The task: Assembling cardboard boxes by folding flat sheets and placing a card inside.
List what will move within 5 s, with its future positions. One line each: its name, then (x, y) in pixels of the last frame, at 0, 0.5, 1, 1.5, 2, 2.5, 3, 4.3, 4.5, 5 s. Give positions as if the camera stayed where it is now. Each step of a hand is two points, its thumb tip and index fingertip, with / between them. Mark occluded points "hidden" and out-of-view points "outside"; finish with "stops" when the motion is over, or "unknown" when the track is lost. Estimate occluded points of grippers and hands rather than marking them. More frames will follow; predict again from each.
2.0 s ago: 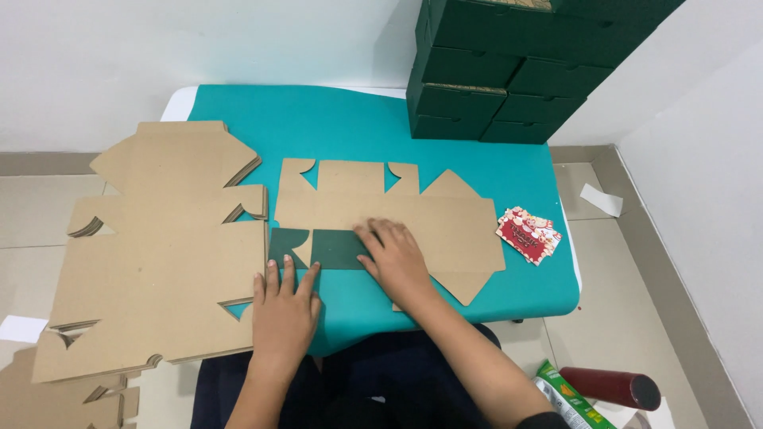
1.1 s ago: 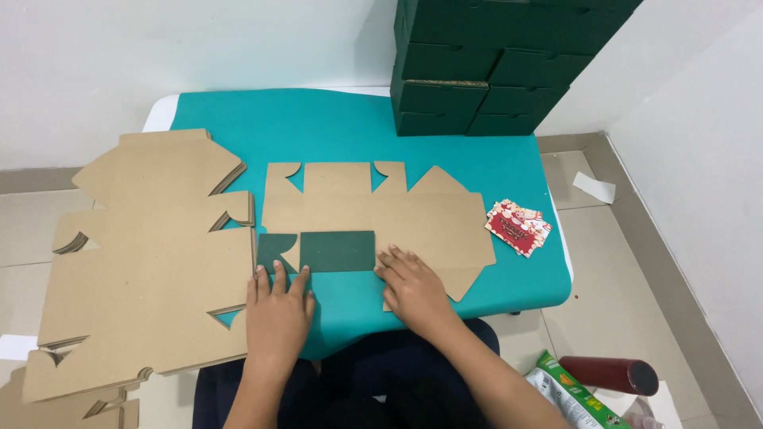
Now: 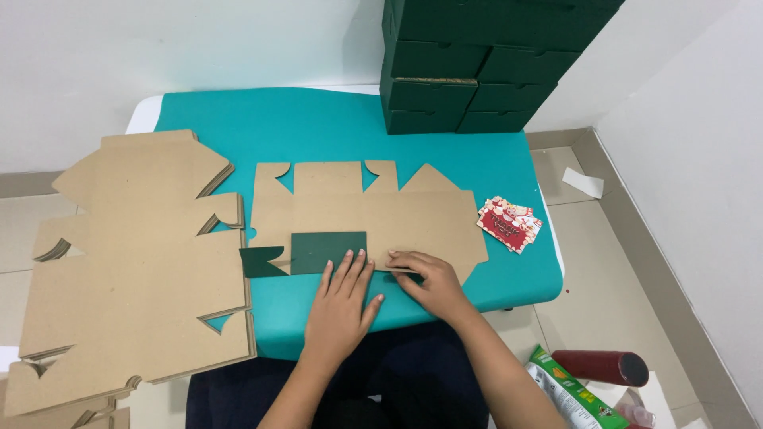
left hand: (384, 297)/(373, 259) (384, 297)/(380, 262) (385, 296)/(380, 263) (385, 297)/(381, 264) (393, 293)/(377, 264) (436, 319)/(421, 258) (431, 330)/(420, 258) (431, 328)/(419, 259) (430, 327)/(419, 261) (437, 364)/(437, 323)
right hand: (394, 275)/(386, 265) (398, 255)/(407, 227) (396, 274)/(384, 270) (416, 277)/(399, 263) (441, 294)/(439, 266) (432, 269)/(435, 253) (444, 282)/(446, 262) (426, 211)/(442, 188) (455, 196)/(455, 176) (447, 188)/(448, 183)

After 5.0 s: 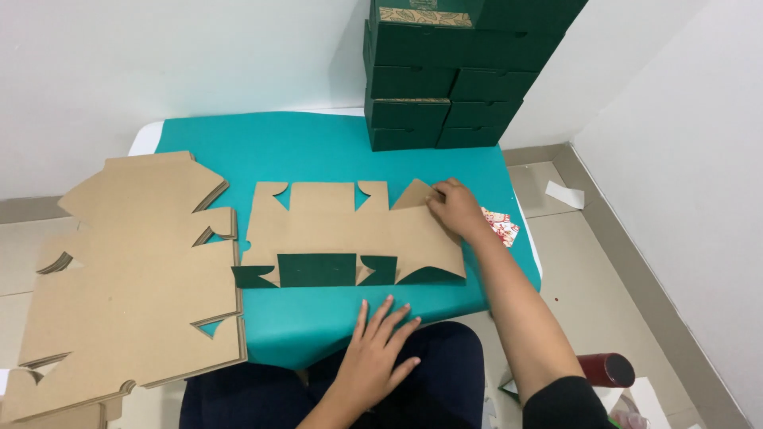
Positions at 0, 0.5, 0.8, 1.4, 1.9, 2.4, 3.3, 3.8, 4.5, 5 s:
green and brown cardboard box blank: (355, 236) (387, 272) (378, 266) (344, 256) (350, 246) (352, 246) (351, 242) stops
left hand: (421, 359)/(421, 319) (385, 333)/(408, 296) (327, 342)/(385, 313) (214, 308)/(181, 290) (298, 315)/(267, 290) (302, 317)/(267, 288) (312, 312)/(293, 283) (315, 311)/(294, 284) (329, 312)/(300, 282) (386, 315)/(360, 267)
right hand: (428, 197)/(430, 193) (485, 279)/(467, 284) (462, 295)/(448, 296) (309, 312)/(302, 310) (298, 276)/(287, 262) (311, 295)/(299, 285) (335, 296)/(329, 264) (333, 275)/(334, 268) (352, 292)/(348, 276) (419, 301)/(423, 258)

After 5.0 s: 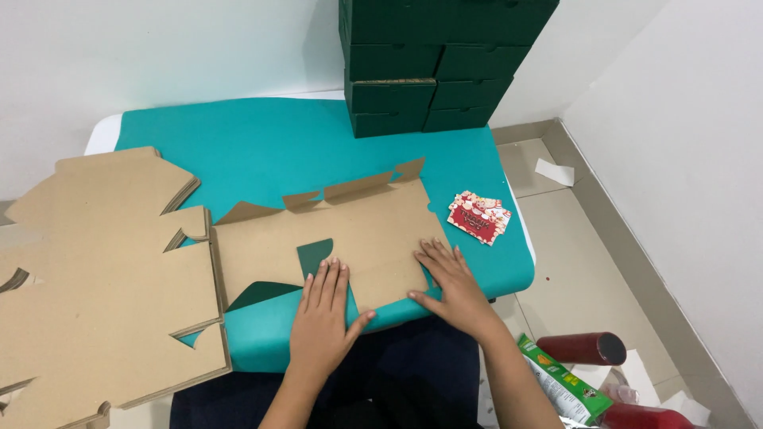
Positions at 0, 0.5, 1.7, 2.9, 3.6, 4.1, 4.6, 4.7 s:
left hand: (375, 313)/(345, 265) (377, 315)/(348, 273) (372, 304)/(349, 264) (355, 289)/(343, 262) (359, 255)/(353, 239) stops
right hand: (409, 296)/(412, 251) (416, 252)/(426, 259) (390, 253)/(415, 241) (449, 262)/(441, 252) (427, 246)/(447, 209) (440, 240)/(449, 206) (452, 241)/(441, 243) (457, 239)/(450, 240)

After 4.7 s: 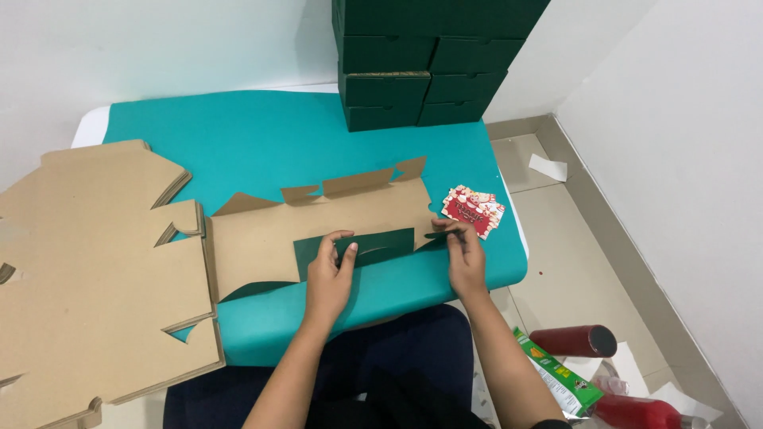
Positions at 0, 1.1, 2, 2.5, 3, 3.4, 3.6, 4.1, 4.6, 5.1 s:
green and brown cardboard box blank: (328, 228) (325, 227) (323, 226) (324, 225) (326, 222) (328, 221) (328, 221) (333, 220) (338, 217) (345, 211)
left hand: (352, 245)/(351, 236) (355, 249)/(353, 240) (359, 255)/(358, 245) (316, 279)/(287, 254) (330, 261)/(333, 259) (354, 251)/(360, 239) (354, 252)/(364, 242) (372, 250)/(376, 245) (373, 258)/(379, 255) (327, 249)/(331, 245)
right hand: (453, 233)/(446, 233) (433, 233)/(427, 235) (380, 247)/(377, 241) (381, 245)/(378, 240) (378, 242)/(380, 241) (379, 245)/(378, 243) (379, 247)/(378, 246) (380, 250)/(380, 248) (429, 219)/(426, 204) (430, 231)/(422, 223)

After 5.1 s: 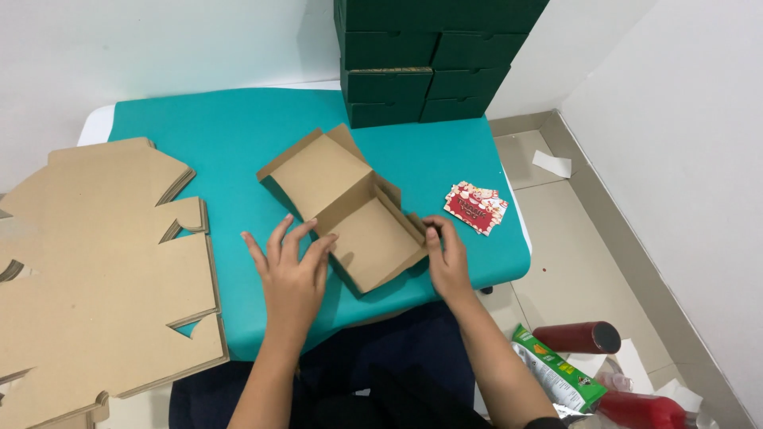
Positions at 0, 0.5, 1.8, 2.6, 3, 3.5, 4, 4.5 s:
green and brown cardboard box blank: (347, 209) (343, 215) (363, 199) (364, 200) (363, 201) (363, 200) (362, 201) (341, 223)
left hand: (328, 245)/(332, 241) (368, 294)/(368, 262) (341, 262)/(346, 242) (331, 258)/(327, 252) (337, 261)/(332, 253) (342, 263)/(342, 265) (346, 267)/(344, 256) (288, 282)/(310, 226)
right hand: (431, 227)/(423, 220) (398, 260)/(391, 245) (374, 243)/(363, 238) (369, 249)/(352, 241) (369, 250)/(352, 242) (370, 251)/(352, 243) (358, 265)/(352, 250) (399, 237)/(392, 252)

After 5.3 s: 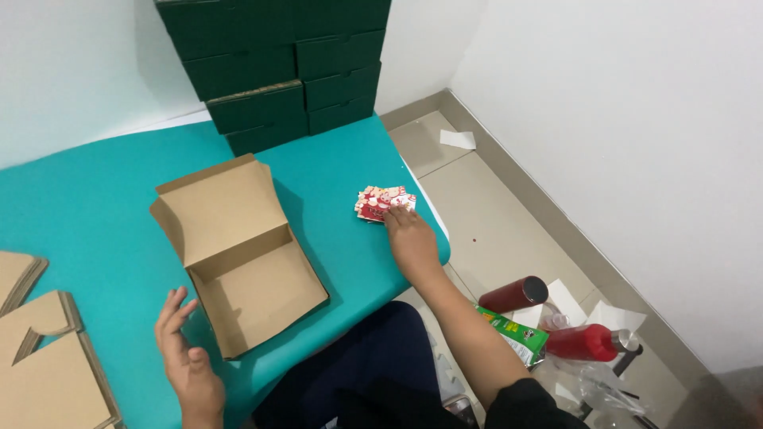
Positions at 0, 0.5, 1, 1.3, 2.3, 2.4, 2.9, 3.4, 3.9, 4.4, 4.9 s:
green and brown cardboard box blank: (241, 255) (241, 255) (241, 255) (241, 255) (252, 284) (253, 287) (249, 293) stops
red thank-you card: (378, 212) (346, 216) (246, 309) (227, 329) stops
left hand: (196, 343)/(194, 300) (173, 352)/(189, 305) (156, 344)/(193, 305) (157, 319)/(181, 287) (190, 302)/(169, 260) (191, 304)/(166, 262) (178, 339)/(163, 290) (180, 339)/(166, 290) stops
right hand: (391, 229)/(387, 212) (368, 228)/(362, 213) (283, 308)/(269, 291) (293, 207)/(303, 205) (310, 220)/(293, 211) (297, 227)/(275, 218) (295, 244)/(268, 228) (294, 249)/(270, 233) (296, 249)/(273, 233) (294, 257)/(271, 232) (299, 258)/(272, 237)

